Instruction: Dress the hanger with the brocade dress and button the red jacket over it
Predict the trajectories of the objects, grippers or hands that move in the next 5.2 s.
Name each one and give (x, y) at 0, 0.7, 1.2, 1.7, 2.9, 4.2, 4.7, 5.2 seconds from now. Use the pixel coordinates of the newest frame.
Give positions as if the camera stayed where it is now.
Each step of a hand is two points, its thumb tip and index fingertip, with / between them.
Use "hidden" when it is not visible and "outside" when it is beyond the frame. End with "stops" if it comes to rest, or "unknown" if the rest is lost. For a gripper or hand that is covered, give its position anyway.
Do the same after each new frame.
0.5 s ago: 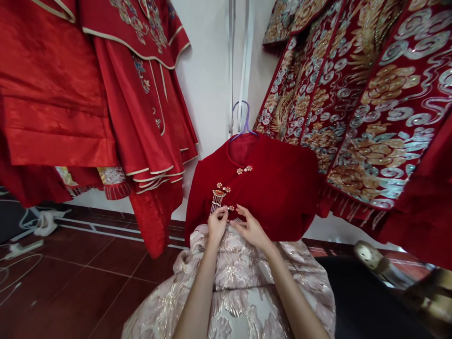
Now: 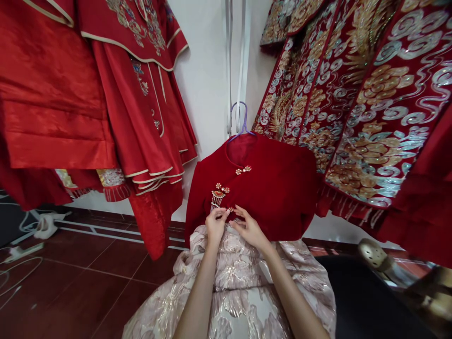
red velvet jacket: (256, 186) (256, 187) (256, 187) (256, 186) (256, 188) (250, 177) (209, 214) (209, 214)
pale pink brocade dress: (237, 282) (237, 282) (237, 282) (237, 282) (237, 282) (239, 265) stops
left hand: (228, 211)/(226, 210) (228, 203)/(231, 206) (224, 189)/(225, 188) (236, 172)/(238, 175) (232, 169)/(229, 173) (204, 168)/(206, 163) (217, 161)/(205, 165) (202, 161)/(205, 170)
right hand: (232, 222)/(235, 206) (241, 219)/(242, 212) (244, 216)/(245, 210) (260, 209)/(268, 205) (242, 176)/(243, 165) (294, 138)/(307, 154) (282, 149)/(300, 149) (298, 154)/(302, 153)

